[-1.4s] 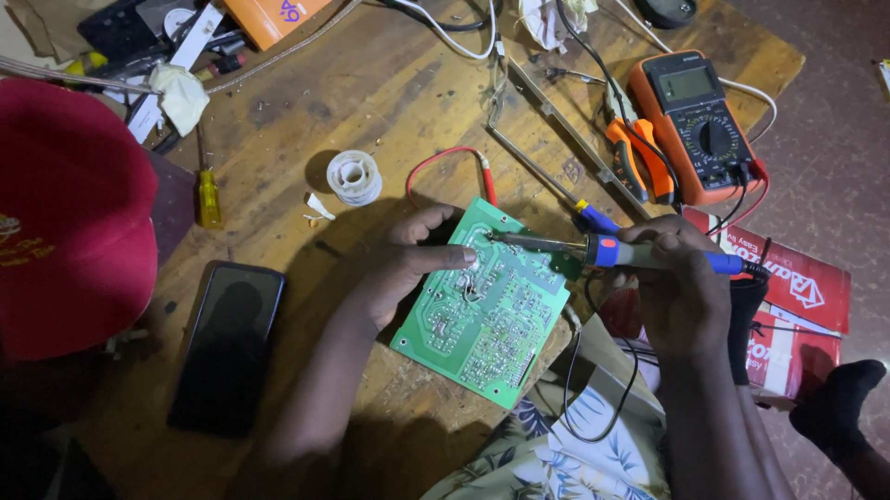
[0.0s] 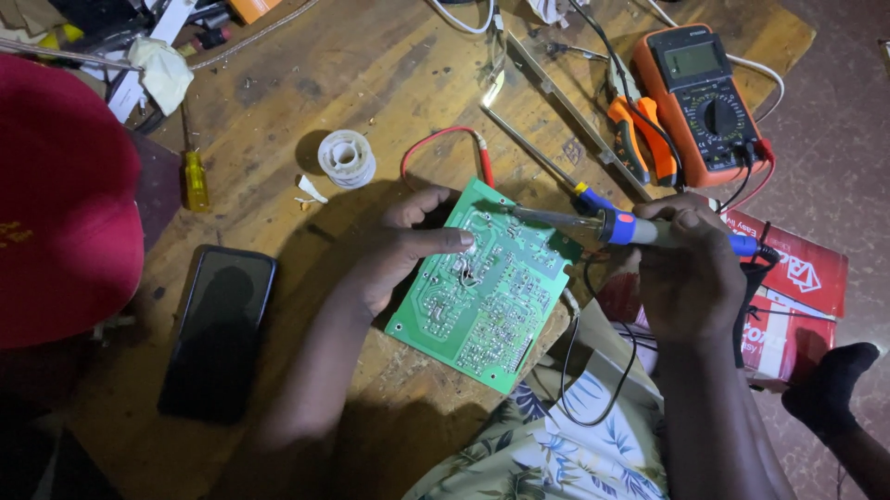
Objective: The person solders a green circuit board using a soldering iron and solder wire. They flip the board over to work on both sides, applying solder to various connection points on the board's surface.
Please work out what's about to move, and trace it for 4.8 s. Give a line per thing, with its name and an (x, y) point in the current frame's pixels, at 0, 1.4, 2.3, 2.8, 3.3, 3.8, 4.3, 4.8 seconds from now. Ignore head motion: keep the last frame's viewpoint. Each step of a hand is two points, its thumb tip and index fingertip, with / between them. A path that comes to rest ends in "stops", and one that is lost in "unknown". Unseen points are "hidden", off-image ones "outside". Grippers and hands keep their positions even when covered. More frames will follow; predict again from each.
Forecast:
blue and grey soldering iron: (637, 231) (618, 237) (617, 238) (617, 236) (618, 237) (618, 238) (616, 240) (629, 257)
right hand: (681, 219)/(649, 221) (657, 227)/(632, 230) (655, 229)/(628, 233) (656, 227)/(630, 231) (657, 226)/(632, 234) (658, 227)/(634, 234) (656, 231)/(630, 237) (676, 232)/(652, 242)

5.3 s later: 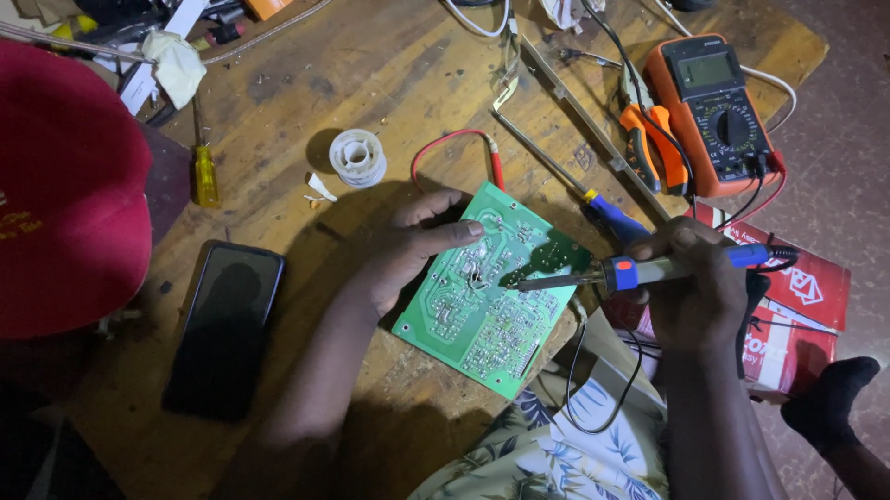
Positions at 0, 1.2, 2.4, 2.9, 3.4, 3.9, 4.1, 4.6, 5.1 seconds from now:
blue and grey soldering iron: (641, 272) (640, 259) stops
left hand: (480, 231)/(486, 212) (466, 214)/(465, 191) stops
right hand: (679, 239)/(644, 257) (683, 232)/(648, 246) (680, 233)/(660, 242) stops

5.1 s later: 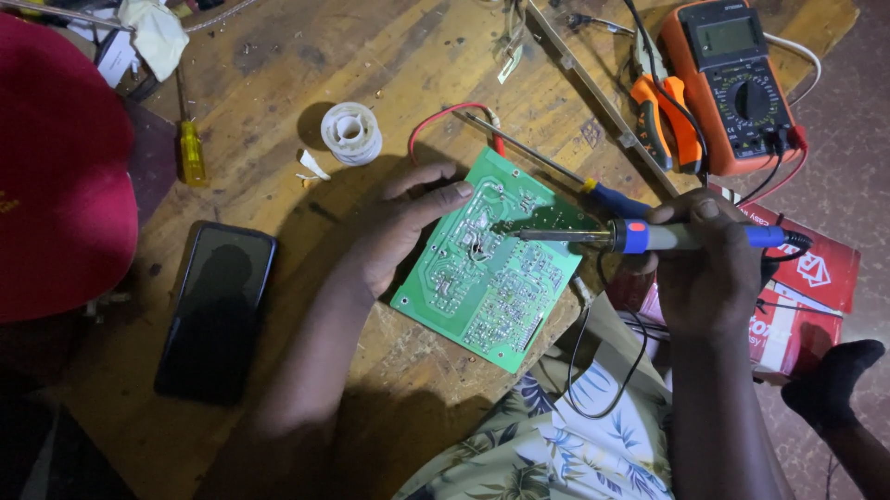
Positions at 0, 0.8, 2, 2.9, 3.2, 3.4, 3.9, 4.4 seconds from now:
blue and grey soldering iron: (649, 237) (645, 220) stops
right hand: (700, 209)/(672, 223) (704, 198)/(686, 212) (687, 206)/(670, 214) (695, 201)/(673, 219) (697, 201)/(676, 215) (698, 200)/(673, 214) (695, 202)/(661, 211) (707, 201)/(677, 209)

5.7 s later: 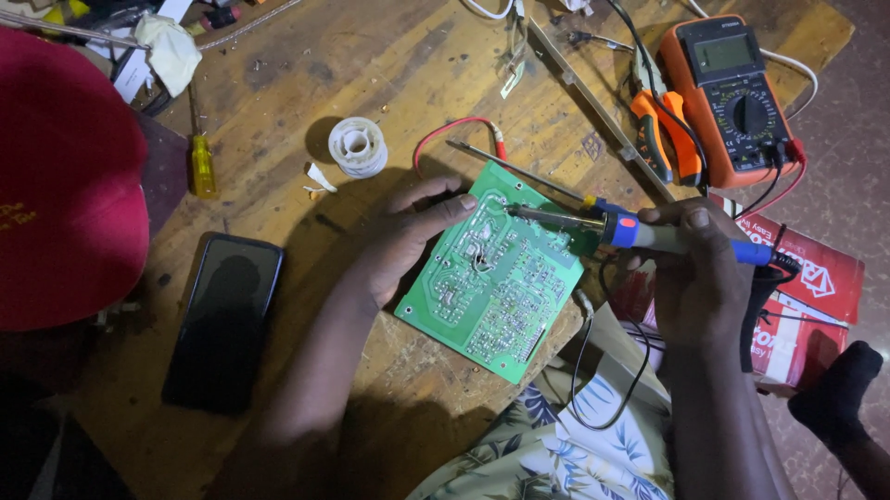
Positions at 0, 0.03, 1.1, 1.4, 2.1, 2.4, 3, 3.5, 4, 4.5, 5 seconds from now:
blue and grey soldering iron: (641, 233) (641, 234) (648, 228) (637, 228) (638, 232) (636, 233) (636, 233) (635, 231) (636, 231) (639, 232) (741, 194)
right hand: (692, 215)/(663, 227) (691, 216)/(666, 227) (701, 211)/(677, 223) (692, 212)/(657, 220) (688, 216)/(649, 220) (684, 222)/(648, 224) (684, 221)/(647, 221) (682, 220)/(646, 218) (689, 218)/(650, 218) (687, 220)/(651, 222) (806, 197)/(765, 186)

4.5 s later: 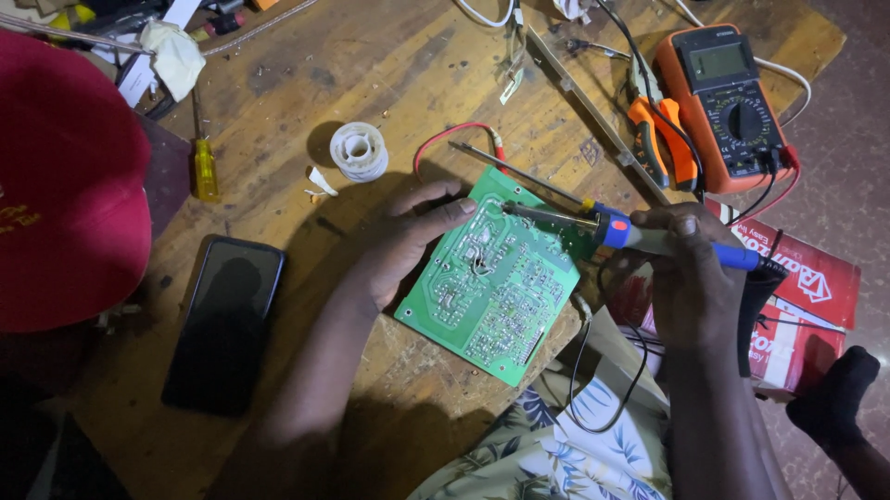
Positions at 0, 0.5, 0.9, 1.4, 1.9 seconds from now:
green circuit board: (489, 276) (495, 279) (473, 240) stops
blue and grey soldering iron: (633, 235) (732, 196) outside outside outside
left hand: (471, 210)/(467, 184) (468, 210)/(467, 192) (431, 178)/(435, 181) (437, 194)/(442, 171) (438, 193)/(438, 166)
right hand: (680, 222)/(646, 225) (795, 200)/(755, 189) outside outside (771, 15)/outside

